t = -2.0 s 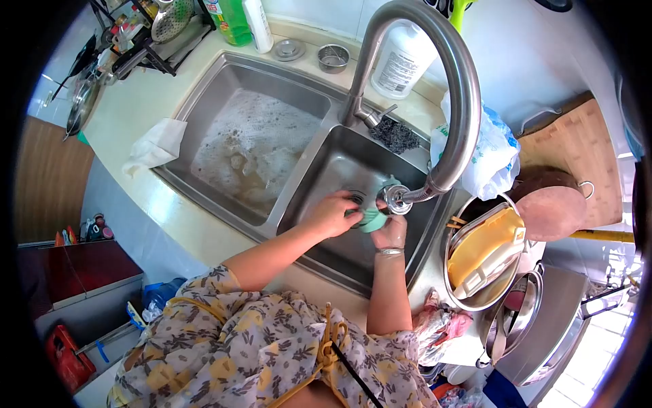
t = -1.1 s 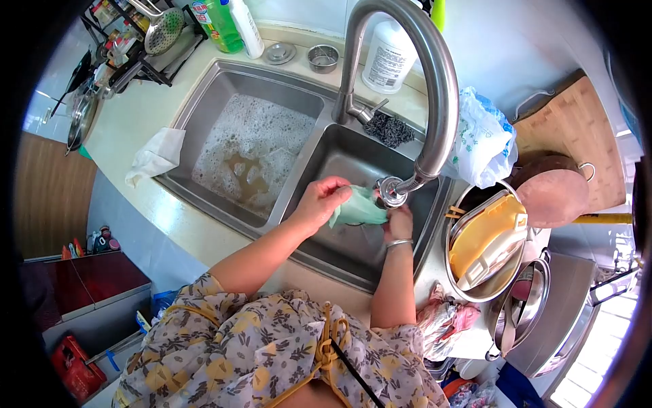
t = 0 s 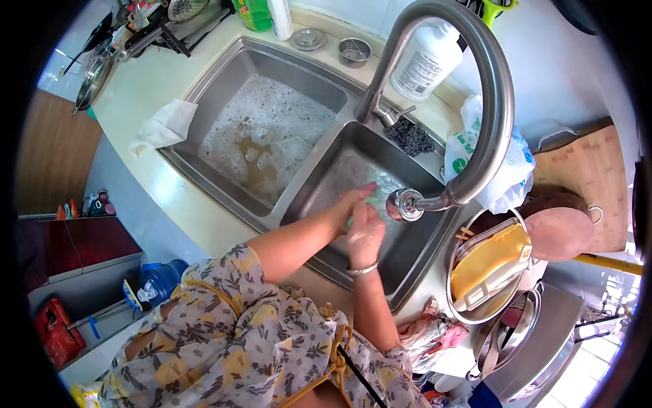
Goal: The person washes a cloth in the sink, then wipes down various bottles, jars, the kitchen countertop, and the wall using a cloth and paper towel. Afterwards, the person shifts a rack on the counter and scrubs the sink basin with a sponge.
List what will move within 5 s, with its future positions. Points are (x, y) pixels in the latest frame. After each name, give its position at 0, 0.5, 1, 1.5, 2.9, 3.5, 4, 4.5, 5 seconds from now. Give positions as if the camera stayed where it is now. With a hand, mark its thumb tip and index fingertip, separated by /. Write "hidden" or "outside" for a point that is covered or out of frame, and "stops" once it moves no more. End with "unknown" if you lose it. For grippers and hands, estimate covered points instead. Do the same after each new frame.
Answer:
green cloth: (375, 198) (377, 203) (370, 218) (380, 214) hidden (211, 117) (215, 102) (109, 137) (75, 181)
left hand: (370, 198)/(379, 201) (370, 199)/(366, 190) (374, 188)/(386, 200) (391, 202)/(390, 200) (341, 197)/(352, 210) (201, 104)/(223, 115) (217, 104)/(220, 119) (101, 133)/(120, 125) (68, 189)/(74, 180)
right hand: (360, 201)/(357, 210) (410, 193)/(411, 189) (382, 203)/(388, 195) (424, 147)/(422, 136) (335, 198)/(342, 204) (214, 108)/(242, 90) (245, 122)/(253, 122) (127, 134)/(131, 127) (79, 171)/(81, 170)

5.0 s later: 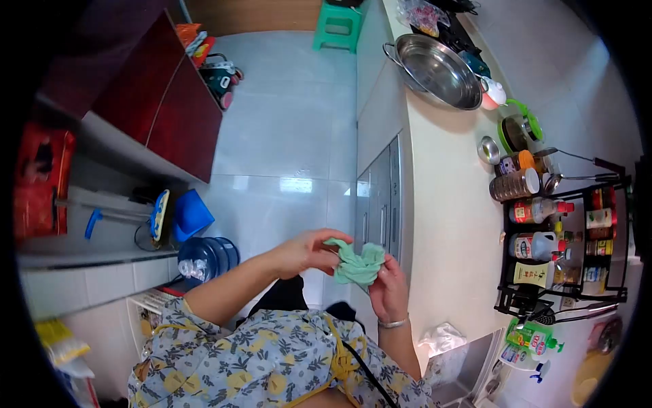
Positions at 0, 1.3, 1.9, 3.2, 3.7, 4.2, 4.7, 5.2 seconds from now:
green cloth: (358, 263) outside outside outside (139, 6) (116, 23) (100, 33) (80, 76)
left hand: (340, 261)/(350, 241) outside outside outside (135, 7)/(134, 8) (109, 26)/(110, 26) (94, 35)/(95, 35) (74, 76)/(74, 79)
right hand: (379, 266)/(375, 253) outside outside outside (144, 2)/(144, 3) (126, 16)/(125, 18) (111, 25)/(111, 27) (120, 26)/(120, 26)

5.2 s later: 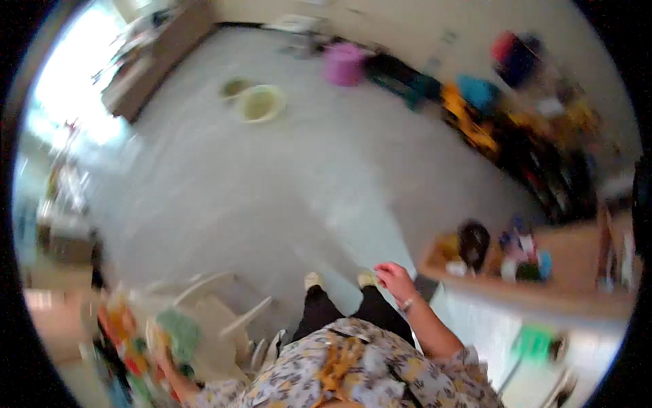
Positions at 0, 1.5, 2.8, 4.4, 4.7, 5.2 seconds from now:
left hand: (148, 325)/(149, 324) (537, 349)/(537, 348) (549, 378)/(549, 377) outside outside unknown
right hand: (376, 271)/(374, 269) (498, 386)/(495, 385) outside outside unknown

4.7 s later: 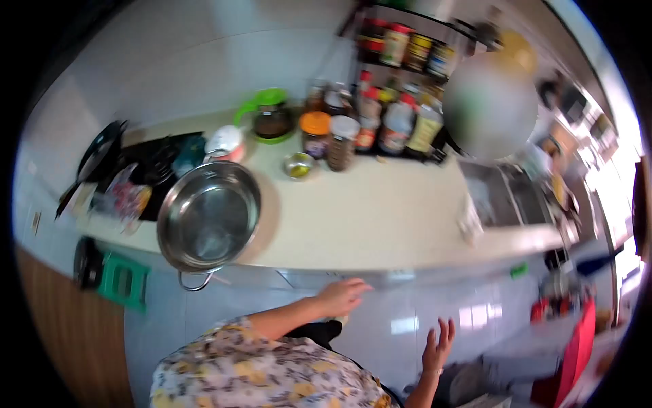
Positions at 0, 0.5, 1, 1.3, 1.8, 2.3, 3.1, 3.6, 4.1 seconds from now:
white cloth: (470, 219) (470, 219) (439, 208) (420, 193) (482, 218) (465, 217) hidden hidden (490, 190)
green dish soap pump bottle: (469, 118) (469, 118) (469, 118) (469, 118) (469, 118) (469, 118) (473, 119) (476, 134) (491, 176)
left hand: (359, 299)/(370, 287) (395, 238)/(399, 229) (399, 271)/(399, 260) (403, 249)/(404, 239) (401, 222)/(402, 215) (476, 221)/(474, 213) (482, 105)/(472, 93) (488, 128)/(488, 122) (505, 166)/(508, 158)
right hand: (433, 333)/(440, 323) (482, 241)/(487, 231) (439, 233)/(438, 213) (425, 203)/(425, 185) (489, 202)/(488, 207) (473, 214)/(471, 213) (478, 212)/(475, 205) (477, 205)/(474, 202) (495, 180)/(489, 182)

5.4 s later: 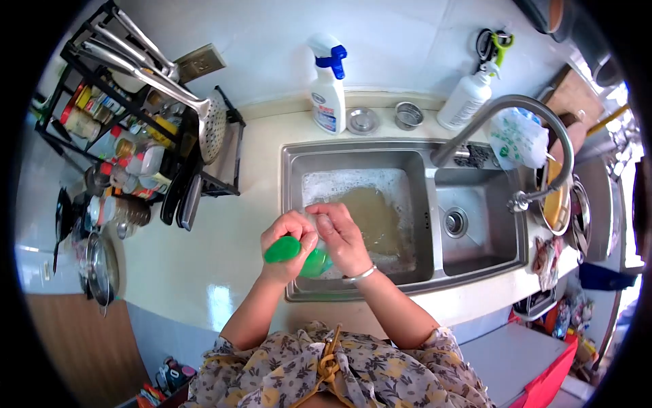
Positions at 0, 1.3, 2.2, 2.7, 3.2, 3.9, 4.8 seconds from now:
white cloth: (311, 222) (369, 241) (363, 237) (352, 230) (352, 221) (356, 223) hidden
green dish soap pump bottle: (303, 257) (355, 241) (354, 228) (347, 235) (351, 231) (374, 239) (358, 189)
left hand: (314, 233)/(297, 238) (356, 248)/(360, 227) (347, 224)/(332, 227) (337, 236)/(325, 243) (343, 234)/(329, 238) (358, 250)/(363, 239) (335, 207)/(333, 185)
right hand: (321, 220)/(312, 212) (374, 243)/(367, 224) (364, 233)/(361, 231) (358, 228)/(359, 222) (354, 223)/(348, 213) (360, 227)/(349, 222) (382, 239)/(381, 235)

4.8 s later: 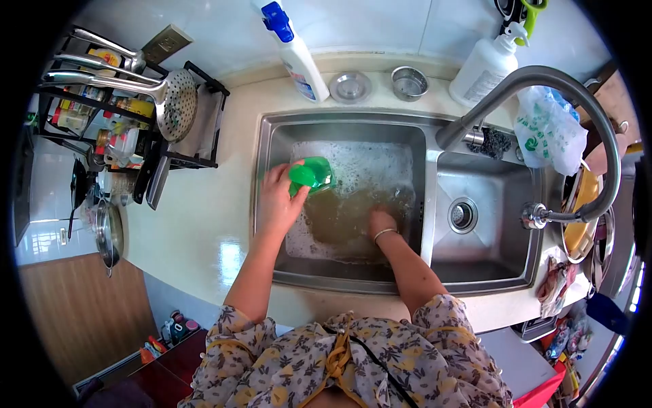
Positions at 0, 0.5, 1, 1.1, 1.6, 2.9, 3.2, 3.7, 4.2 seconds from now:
white cloth: hidden hidden hidden hidden hidden (360, 237) (341, 236) hidden hidden
green dish soap pump bottle: (311, 175) (308, 180) (308, 180) (308, 180) (308, 180) (308, 180) (308, 180) (308, 180) (299, 199)
white spray bottle with blue trigger: (298, 61) (298, 61) (300, 62) (316, 50) (336, 219) (345, 261) (351, 272) (346, 258) (339, 248)
left hand: (303, 188)/(300, 163) (266, 43)/(228, 28) (286, 10)/outside (300, 5)/outside (316, 238)/(312, 206) (332, 281)/(355, 276) (332, 286)/(357, 286) (324, 274)/(338, 242) (322, 257)/(330, 220)
right hand: (374, 222)/(374, 217) (372, 224)/(375, 213) (378, 222)/(376, 210) (378, 221)/(377, 210) (377, 213)/(380, 208) (361, 231)/(356, 227) (342, 240)/(339, 238) (365, 216)/(363, 209) (329, 222)/(334, 185)

